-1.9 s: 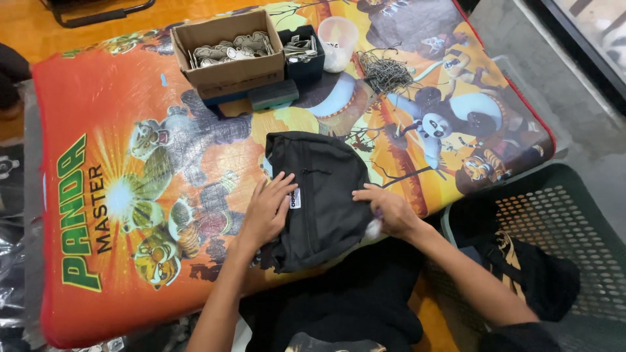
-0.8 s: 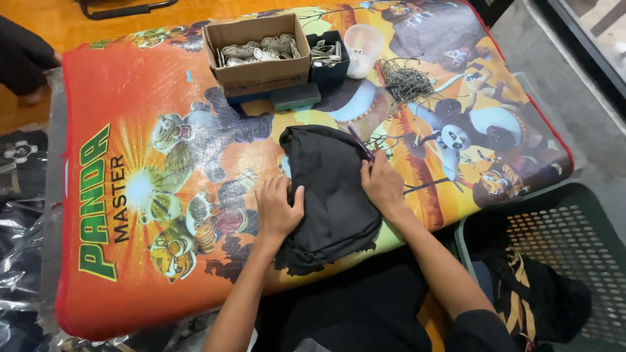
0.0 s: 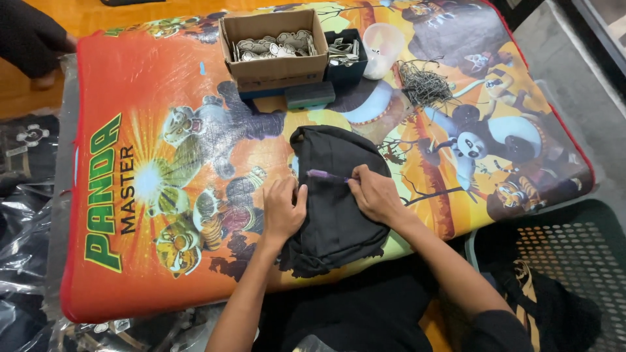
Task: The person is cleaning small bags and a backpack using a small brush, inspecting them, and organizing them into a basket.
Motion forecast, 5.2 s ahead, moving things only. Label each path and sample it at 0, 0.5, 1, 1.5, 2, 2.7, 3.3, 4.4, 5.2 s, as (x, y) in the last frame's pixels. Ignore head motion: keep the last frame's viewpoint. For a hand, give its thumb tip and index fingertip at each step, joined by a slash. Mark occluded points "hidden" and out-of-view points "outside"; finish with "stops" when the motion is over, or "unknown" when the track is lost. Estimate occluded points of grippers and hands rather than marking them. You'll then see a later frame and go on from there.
purple toothbrush: (340, 178) (335, 203) (338, 200) (337, 198) (345, 248) (345, 194) (330, 167) (367, 136) (354, 136)
left hand: (306, 184)/(298, 197) (300, 182)/(292, 194) (303, 184)/(293, 194) (307, 212)/(295, 226) (304, 211)/(297, 224) (309, 221)/(295, 224) (299, 147)/(293, 159) (309, 157)/(312, 140) (339, 177)/(342, 162)
right hand: (350, 180)/(357, 177) (342, 199)/(355, 204) (345, 197)/(358, 203) (344, 199)/(356, 205) (348, 230)/(366, 236) (355, 196)/(362, 196) (335, 160)/(348, 162) (374, 141)/(384, 141) (364, 139)/(372, 138)

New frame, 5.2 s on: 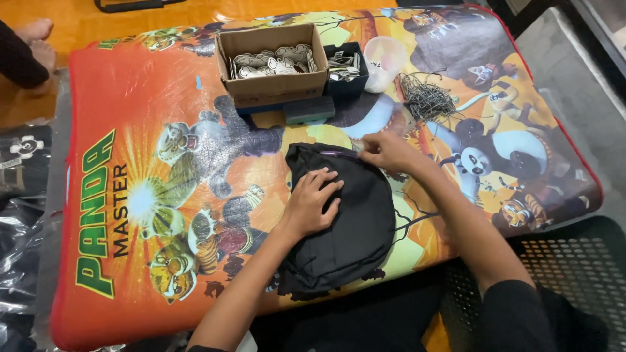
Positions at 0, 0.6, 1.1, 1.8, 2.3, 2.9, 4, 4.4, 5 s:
purple toothbrush: (354, 154) (359, 159) (365, 165) (359, 161) (388, 199) (397, 258) (389, 264) (356, 273) (346, 276)
left hand: (339, 199)/(342, 184) (339, 201)/(343, 185) (340, 201)/(342, 186) (340, 202)/(343, 186) (342, 202)/(344, 188) (342, 205)/(345, 190) (343, 227)/(349, 213) stops
right hand: (364, 157)/(373, 155) (366, 163)/(374, 162) (372, 169)/(381, 168) (369, 163)/(376, 158) (401, 203)/(410, 202) (405, 268)/(418, 269) (405, 263)/(406, 253) (368, 271)/(376, 269) (359, 274)/(368, 273)

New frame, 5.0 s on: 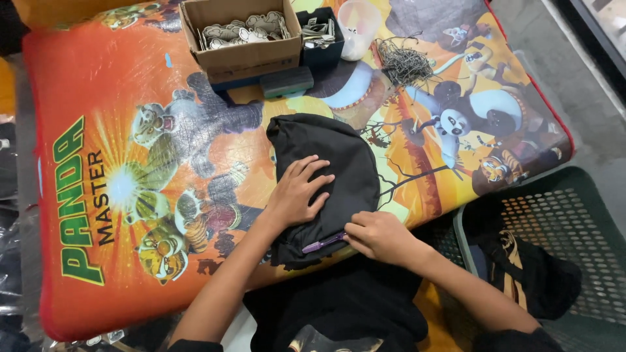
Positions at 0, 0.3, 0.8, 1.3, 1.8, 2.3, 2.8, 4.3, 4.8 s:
purple toothbrush: (334, 240) (403, 191) (342, 219) (331, 200) (322, 164) (360, 130) (376, 194) (357, 209) (332, 177)
left hand: (327, 194)/(331, 180) (324, 195)/(329, 180) (309, 182)/(321, 169) (293, 171)/(309, 158) (290, 180)/(294, 164) (297, 187)/(317, 158) (298, 187)/(320, 158) (299, 184)/(320, 156) (282, 167)/(303, 140)
right hand: (346, 237)/(355, 235) (421, 197)/(429, 194) (358, 223)/(368, 217) (344, 208)/(347, 204) (330, 167)/(333, 164) (364, 129)/(372, 128) (388, 204)/(391, 199) (382, 218)/(380, 213) (352, 185)/(349, 180)

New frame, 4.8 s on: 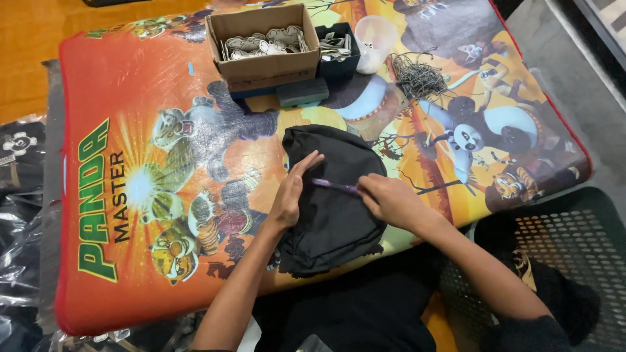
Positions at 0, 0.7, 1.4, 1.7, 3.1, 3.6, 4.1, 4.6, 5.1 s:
purple toothbrush: (344, 188) (339, 125) (400, 216) (384, 198) (355, 150) (334, 108) (333, 97) stops
left hand: (297, 176)/(318, 150) (325, 188)/(327, 168) (323, 191)/(332, 169) (325, 191)/(333, 169) (295, 206)/(305, 198) (332, 211)/(340, 194) (365, 225)/(370, 213) (381, 230)/(390, 227) (385, 224)/(388, 229)
right hand: (365, 197)/(361, 191) (351, 134)/(350, 127) (425, 230)/(422, 224) (404, 210)/(407, 203) (352, 179)/(362, 170) (352, 115)/(354, 106) (386, 183)/(389, 177) (397, 240)/(399, 224) (395, 237)/(392, 223)

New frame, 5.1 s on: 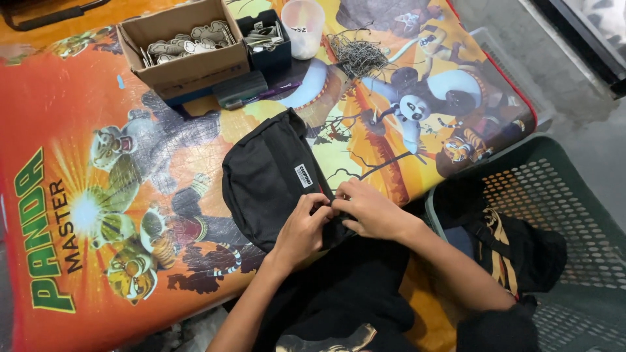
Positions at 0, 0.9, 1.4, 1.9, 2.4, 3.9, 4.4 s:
small black zip bag: (279, 186) (278, 184) (278, 186) (279, 186) (279, 185) (289, 184) (283, 172)
left hand: (328, 212)/(330, 217) (326, 213)/(328, 215) (325, 214)/(326, 214) (332, 215)/(333, 212) (335, 218)/(342, 208) (318, 162)/(327, 146) (311, 103)/(318, 93)
right hand: (346, 224)/(340, 211) (344, 221)/(335, 213) (344, 221)/(336, 214) (345, 218)/(341, 219) (358, 219)/(363, 214) (366, 137)/(368, 135) (349, 86)/(346, 75)

